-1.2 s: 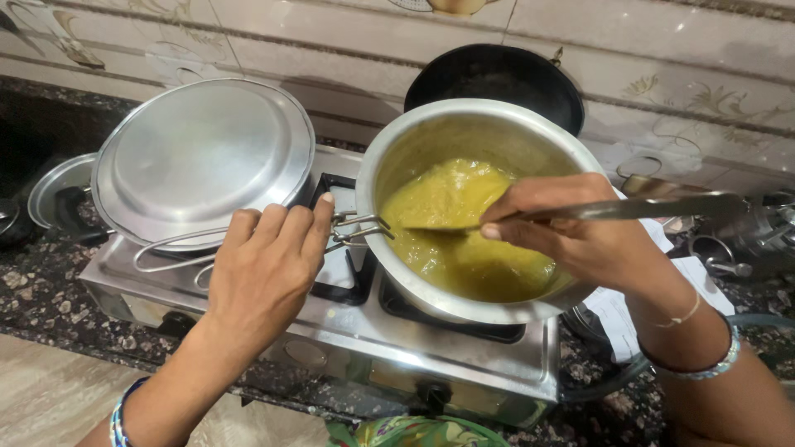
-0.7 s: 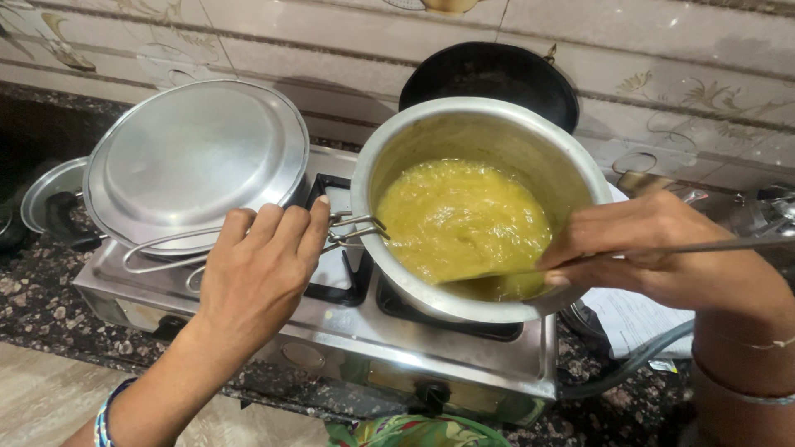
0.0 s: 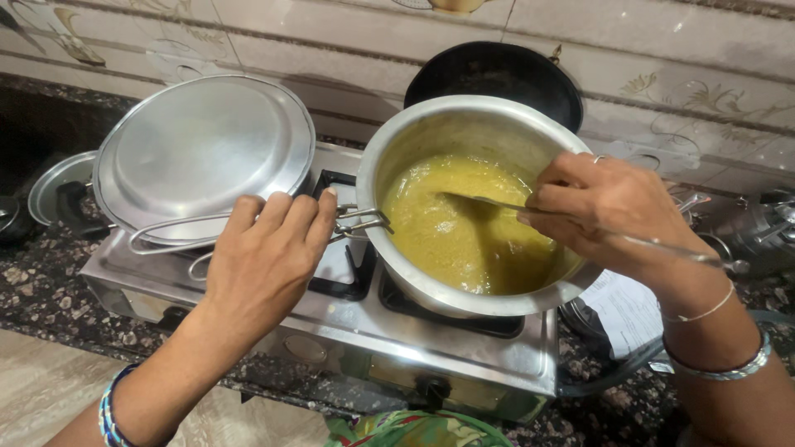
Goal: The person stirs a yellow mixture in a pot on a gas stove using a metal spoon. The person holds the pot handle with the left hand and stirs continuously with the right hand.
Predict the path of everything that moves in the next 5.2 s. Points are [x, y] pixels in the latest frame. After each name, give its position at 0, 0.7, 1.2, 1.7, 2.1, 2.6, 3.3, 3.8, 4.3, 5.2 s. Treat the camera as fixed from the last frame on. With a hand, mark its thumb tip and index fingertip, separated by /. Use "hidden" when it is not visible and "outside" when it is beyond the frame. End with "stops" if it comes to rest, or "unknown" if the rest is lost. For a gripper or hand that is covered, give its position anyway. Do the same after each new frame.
long metal stirring spoon: [584, 225] [625, 300] [558, 242] [563, 250] [619, 283] [569, 252] [615, 221] [565, 222] [544, 282] [550, 255]
right hand: [524, 217]/[544, 212] [555, 311]/[567, 294] [495, 242]/[500, 232] [515, 240]/[515, 228] [553, 294]/[550, 283] [507, 247]/[507, 235] [565, 230]/[567, 250] [498, 225]/[498, 211] [518, 271]/[491, 259] [516, 249]/[497, 236]

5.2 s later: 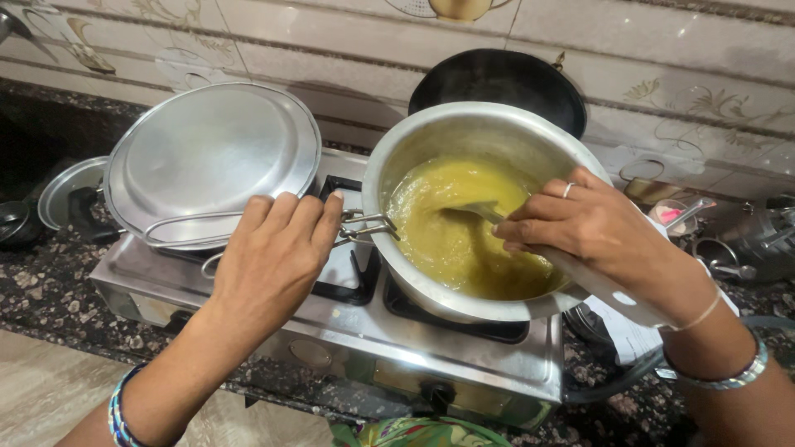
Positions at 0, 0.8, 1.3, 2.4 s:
long metal stirring spoon: [555, 257] [626, 301] [603, 246] [640, 293]
right hand: [522, 251]/[503, 238] [580, 316]/[547, 302] [569, 244]/[545, 229] [616, 307]/[597, 292]

